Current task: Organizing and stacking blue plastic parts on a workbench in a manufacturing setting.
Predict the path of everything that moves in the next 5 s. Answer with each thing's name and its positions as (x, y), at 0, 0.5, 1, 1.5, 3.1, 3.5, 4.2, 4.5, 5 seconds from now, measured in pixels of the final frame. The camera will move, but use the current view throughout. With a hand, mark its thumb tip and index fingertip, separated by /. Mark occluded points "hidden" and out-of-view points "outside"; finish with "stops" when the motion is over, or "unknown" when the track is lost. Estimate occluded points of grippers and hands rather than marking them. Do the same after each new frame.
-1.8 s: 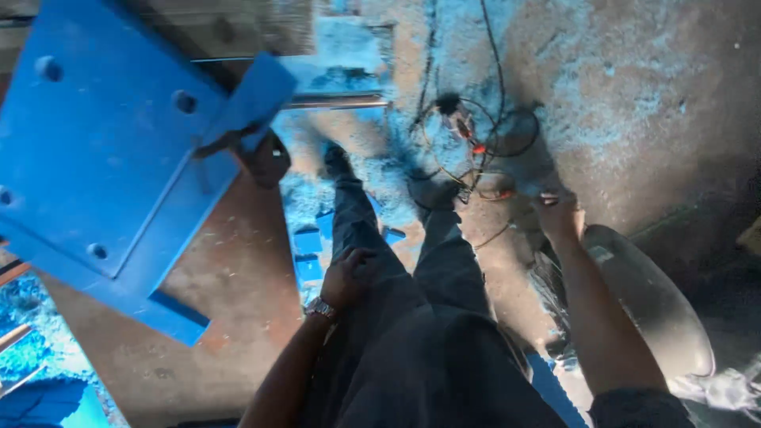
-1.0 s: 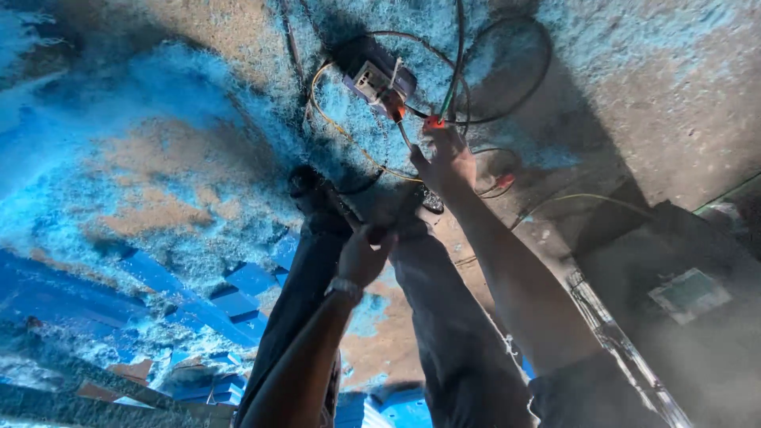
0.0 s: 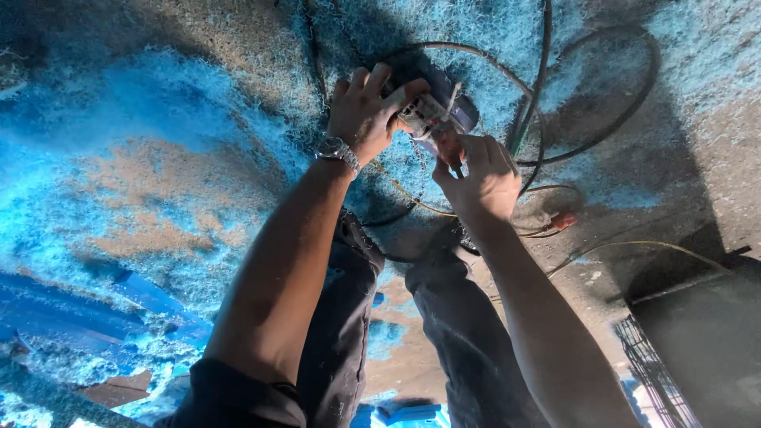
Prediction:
power socket box: (429, 112) (429, 116) (423, 93) (425, 85) (418, 115) stops
orange plug with dark cable: (448, 144) (441, 157) (424, 117) (410, 112) (414, 117) (414, 111) (413, 115) stops
red plug with green-taped cable: (481, 160) (481, 160) (481, 160) (481, 160) (481, 160) (488, 155) (483, 80) (501, 104) (706, 169)
left hand: (411, 126)/(426, 84) (405, 124)/(425, 82) (395, 131)/(395, 79) (392, 135)/(393, 81) (445, 113)/(416, 106) (434, 62)/(415, 79) (509, 87)/(485, 68) (546, 124)/(507, 92) (565, 203)/(566, 137)
right hand: (442, 158)/(457, 150) (434, 166)/(446, 148) (416, 135)/(432, 111) (397, 134)/(414, 111) (496, 30)/outside (502, 116)/(504, 115) (551, 70)/(517, 49) (582, 154)/(581, 162) (687, 111)/(719, 120)

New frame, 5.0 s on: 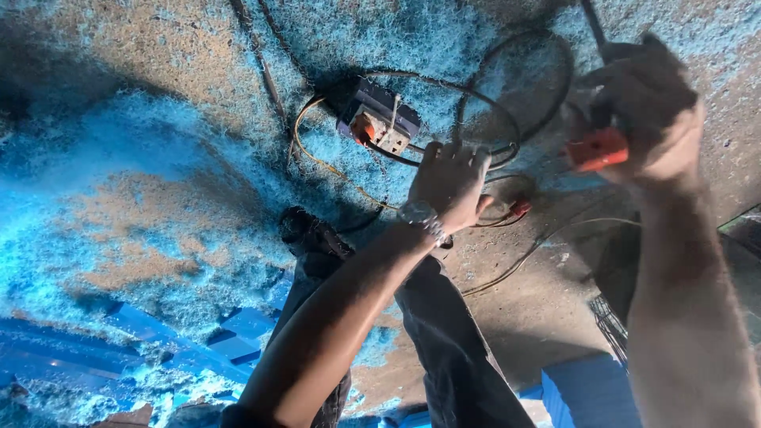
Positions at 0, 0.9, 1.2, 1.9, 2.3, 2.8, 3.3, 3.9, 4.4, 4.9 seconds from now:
red plug with green-taped cable: (597, 150) (443, 196) (421, 169) (410, 161) (402, 165) (361, 169) (361, 169) hidden hidden hidden
left hand: (500, 192)/(489, 136) (324, 223)/(333, 222) (422, 336)/(417, 321) (444, 322)/(430, 310) (439, 328)/(428, 313) (406, 358)/(390, 338) outside outside outside outside
right hand: (570, 105)/(593, 110) (438, 215)/(445, 167) (424, 194)/(435, 163) (412, 180)/(424, 152) (401, 172)/(417, 153) (385, 236)/(395, 193) outside/(444, 427) outside unknown

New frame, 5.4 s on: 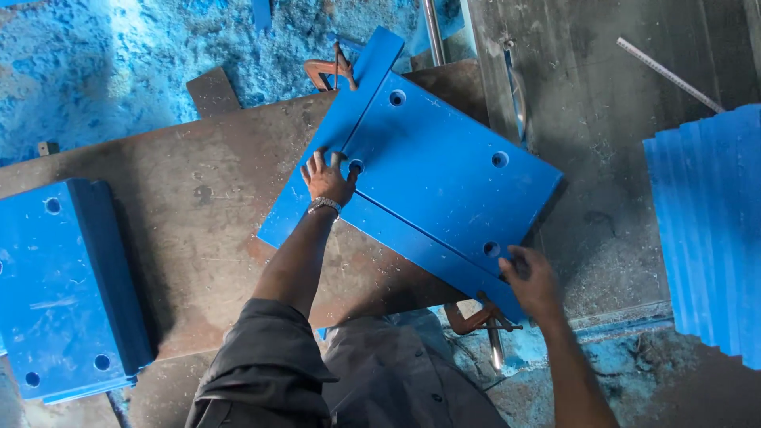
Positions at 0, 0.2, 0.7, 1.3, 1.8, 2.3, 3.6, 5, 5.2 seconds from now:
blue plastic plate with four holes: (446, 184) (442, 174) (440, 174) (435, 171) (432, 169) (431, 169) (432, 168) stops
sliding metal table with clamped blue T-shaped fence: (244, 226) (244, 226) (249, 218) (257, 208) (256, 207) (254, 209) (254, 212) (257, 206) (260, 206)
left hand: (358, 169)/(343, 154) (356, 168)/(319, 141) (351, 173)/(327, 139) (338, 222)/(354, 166) stops
right hand: (497, 266)/(509, 254) (426, 297)/(435, 279) (430, 274)/(470, 238) (427, 275)/(470, 231) stops

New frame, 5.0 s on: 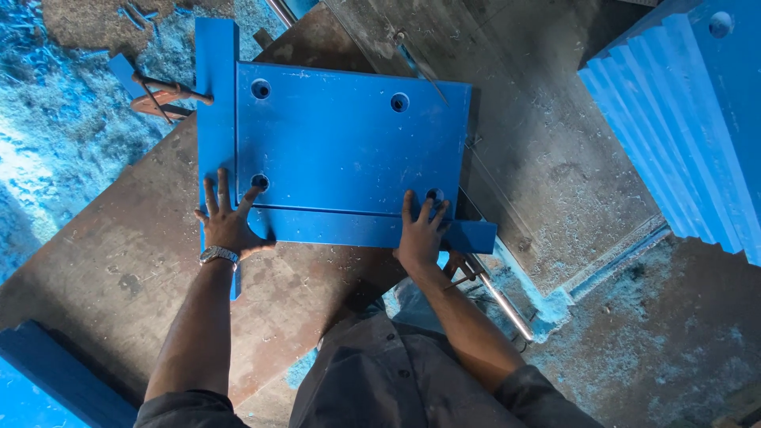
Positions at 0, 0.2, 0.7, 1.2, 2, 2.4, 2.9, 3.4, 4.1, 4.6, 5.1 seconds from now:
blue plastic plate with four holes: (348, 143) (348, 142) (347, 142) (347, 148) (360, 128) stops
sliding metal table with clamped blue T-shaped fence: (178, 283) (180, 281) (182, 280) (183, 276) (163, 289) hidden hidden hidden hidden hidden (192, 296)
left hand: (273, 253)/(261, 188) (273, 253)/(261, 187) (274, 251)/(261, 186) (284, 248)/(268, 195) (364, 303)/(344, 279) (514, 425)/(514, 410) outside outside outside unknown
right hand: (390, 250)/(409, 192) (392, 250)/(409, 191) (393, 244)/(410, 190) (398, 224)/(408, 191) (482, 427)/outside outside (522, 407)/(527, 408) (512, 375)/(516, 371) (520, 407)/(521, 399) outside unknown

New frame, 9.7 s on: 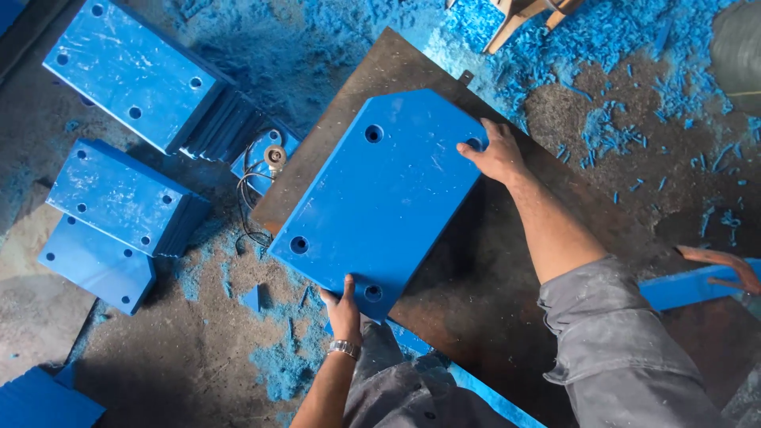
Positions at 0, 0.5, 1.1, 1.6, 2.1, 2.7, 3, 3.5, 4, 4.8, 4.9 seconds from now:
sliding metal table with clamped blue T-shaped fence: (523, 285) (523, 285) (582, 293) (601, 328) (593, 333) (602, 331) (594, 322) (586, 319) (600, 328) stops
left hand: (348, 278)/(322, 277) (464, 323)/(460, 307) (560, 408)/(593, 368) (559, 423)/(591, 379) outside/(586, 385) outside/(582, 387) outside/(579, 391) outside/(582, 395) outside/(582, 393) stops
right hand: (462, 147)/(489, 117) (472, 367)/(481, 359) outside outside outside outside outside outside outside outside outside

